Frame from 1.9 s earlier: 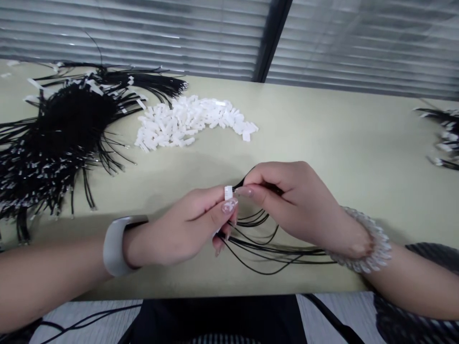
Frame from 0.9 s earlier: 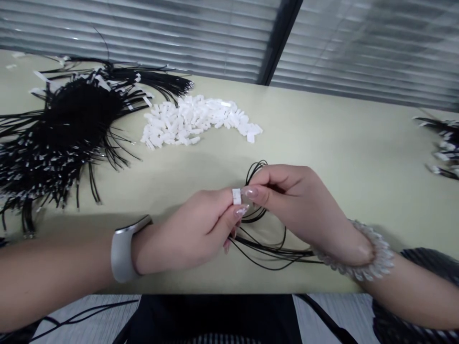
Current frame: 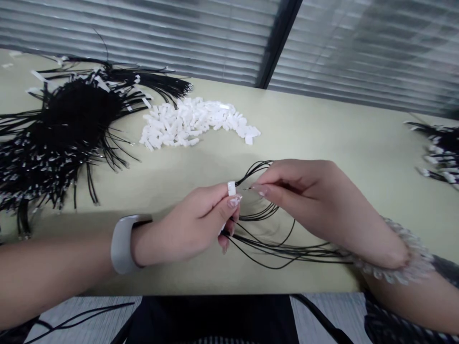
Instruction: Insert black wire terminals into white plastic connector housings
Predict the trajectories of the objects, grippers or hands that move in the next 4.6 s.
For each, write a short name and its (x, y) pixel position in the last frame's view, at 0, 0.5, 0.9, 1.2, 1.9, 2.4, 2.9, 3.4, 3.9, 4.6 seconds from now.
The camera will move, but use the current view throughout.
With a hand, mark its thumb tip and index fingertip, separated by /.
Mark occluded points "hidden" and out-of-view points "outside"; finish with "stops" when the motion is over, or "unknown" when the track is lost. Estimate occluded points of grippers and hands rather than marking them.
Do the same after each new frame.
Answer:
black wire harness with white connectors: (252, 212) (255, 221) (257, 224) (256, 225) (255, 221) (255, 218) (252, 218) (253, 213) (245, 187) (238, 179)
left hand: (241, 197)/(235, 219) (242, 203)/(234, 227) (246, 206)/(235, 231) (247, 207)/(234, 234) (243, 201)/(235, 226) (244, 206)/(236, 230) (242, 203)/(238, 228) (244, 195)/(236, 218) (225, 173)/(224, 189) (211, 172)/(218, 178)
right hand: (258, 189)/(252, 195) (260, 192)/(254, 198) (259, 193)/(263, 184) (251, 194)/(263, 181) (249, 184)/(262, 185) (247, 190)/(255, 209) (242, 194)/(254, 210) (247, 182)/(265, 199) (276, 194)/(293, 207) (228, 207)/(240, 224)

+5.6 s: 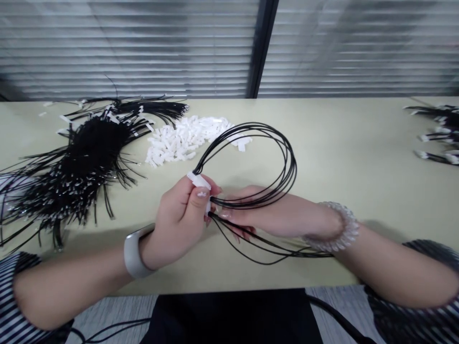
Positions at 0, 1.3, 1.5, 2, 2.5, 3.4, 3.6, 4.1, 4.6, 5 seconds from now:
black wire harness with white connectors: (247, 194) (245, 205) (246, 211) (243, 216) (233, 193) (233, 187) (235, 181) (234, 185) (239, 194) (240, 195)
left hand: (205, 184)/(216, 195) (221, 182)/(226, 200) (223, 185)/(227, 204) (225, 188)/(228, 208) (212, 175)/(218, 193) (212, 172)/(218, 190) (206, 168)/(213, 187) (212, 174)/(217, 190) (215, 181)/(223, 199) (216, 182)/(225, 200)
right hand: (218, 211)/(225, 234) (250, 177)/(233, 175) (249, 183)/(236, 181) (247, 187)/(229, 194) (240, 201)/(254, 207) (273, 192)/(272, 204) (303, 150)/(301, 150) (249, 178)/(242, 174) (255, 172)/(254, 182) (255, 173)/(255, 185)

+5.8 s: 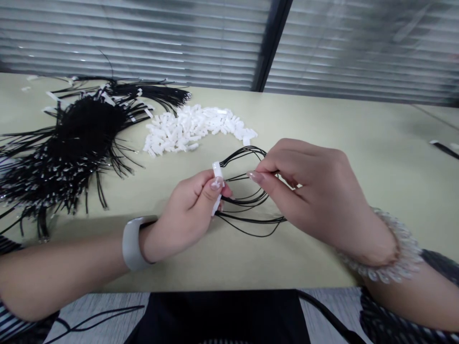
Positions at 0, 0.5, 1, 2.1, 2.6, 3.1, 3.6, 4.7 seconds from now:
black wire harness with white connectors: (245, 193) (244, 200) (243, 169) (249, 170) (252, 179) (241, 172) (240, 178) (241, 194)
left hand: (221, 178)/(227, 196) (226, 183)/(231, 201) (199, 158)/(208, 175) (195, 156)/(205, 171) (198, 164)/(207, 178) (196, 152)/(205, 171) (211, 162)/(217, 182) (219, 176)/(224, 195)
right hand: (263, 173)/(264, 185) (245, 184)/(241, 194) (274, 182)/(284, 193) (239, 221)/(250, 221) (227, 210)/(207, 210) (260, 175)/(251, 171) (283, 167)/(281, 150) (253, 179)/(248, 188)

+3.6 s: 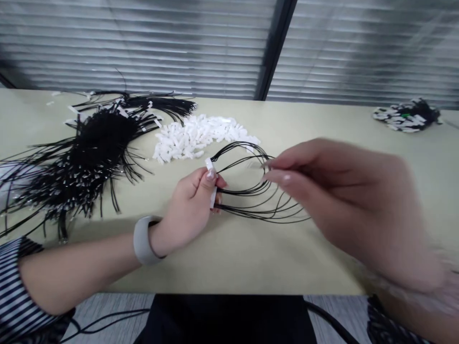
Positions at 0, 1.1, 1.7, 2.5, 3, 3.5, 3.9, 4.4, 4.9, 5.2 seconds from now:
black wire harness with white connectors: (244, 184) (245, 199) (243, 187) (241, 185) (241, 182) (246, 194) (246, 197) (246, 203) (240, 167) (241, 165)
left hand: (217, 169)/(222, 188) (224, 182)/(229, 200) (217, 172)/(222, 189) (220, 172)/(225, 190) (215, 168)/(221, 187) (222, 180)/(228, 196) (223, 183)/(230, 200) (228, 189)/(232, 204) (201, 161)/(208, 178) (200, 161)/(208, 178)
right hand: (283, 174)/(281, 159) (256, 185)/(252, 193) (258, 190)/(266, 194) (253, 202)/(261, 213) (367, 110)/(344, 98) (259, 183)/(257, 192) (260, 181)/(261, 192) (249, 192)/(247, 200) unknown

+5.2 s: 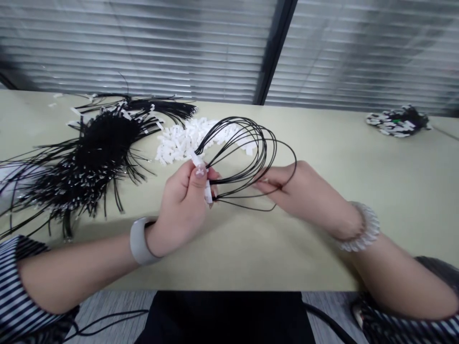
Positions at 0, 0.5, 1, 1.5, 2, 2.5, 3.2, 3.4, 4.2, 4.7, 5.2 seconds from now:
black wire harness with white connectors: (242, 166) (243, 176) (247, 194) (246, 195) (246, 199) (246, 204) (249, 204) (248, 202) (250, 206) (251, 210) (250, 210)
left hand: (204, 161)/(211, 178) (214, 168)/(220, 184) (224, 179)/(229, 196) (225, 181)/(229, 198) (227, 181)/(231, 201) (230, 186)/(232, 204) (230, 191)/(232, 208) (228, 192)/(231, 208) (227, 190)/(234, 210) (232, 193)/(235, 214) (232, 193)/(237, 213)
right hand: (258, 186)/(257, 193) (304, 155)/(305, 133) (261, 182)/(254, 186) (262, 183)/(256, 191) (255, 189)/(251, 195) (251, 195)/(249, 203) (254, 193)/(255, 203) (253, 192)/(255, 203) (261, 197)/(263, 211) (258, 198)/(260, 210) (261, 200)/(262, 210)

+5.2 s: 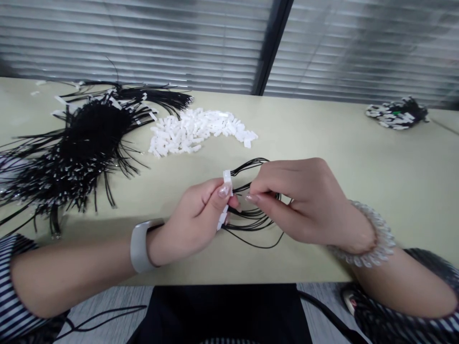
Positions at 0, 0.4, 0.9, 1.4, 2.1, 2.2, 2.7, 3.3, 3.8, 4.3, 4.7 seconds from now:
black wire harness with white connectors: (248, 204) (246, 205) (228, 161) (241, 178) (239, 186) (239, 187) (240, 192) (338, 174) (338, 153) (382, 156) (382, 156)
left hand: (228, 187)/(234, 207) (230, 183)/(234, 203) (200, 148)/(207, 166) (214, 165)/(221, 183) (220, 173)/(226, 190) (219, 172)/(226, 190) (223, 180)/(225, 194) (231, 177)/(235, 187) (130, 101)/(116, 101) unknown
right hand: (259, 194)/(260, 204) (252, 192)/(249, 201) (255, 194)/(257, 199) (278, 151)/(273, 129) (255, 174)/(249, 179) (255, 173)/(250, 180) (244, 182)/(253, 196) (306, 135)/(297, 135) (310, 128)/(326, 101) (225, 148)/(222, 93) unknown

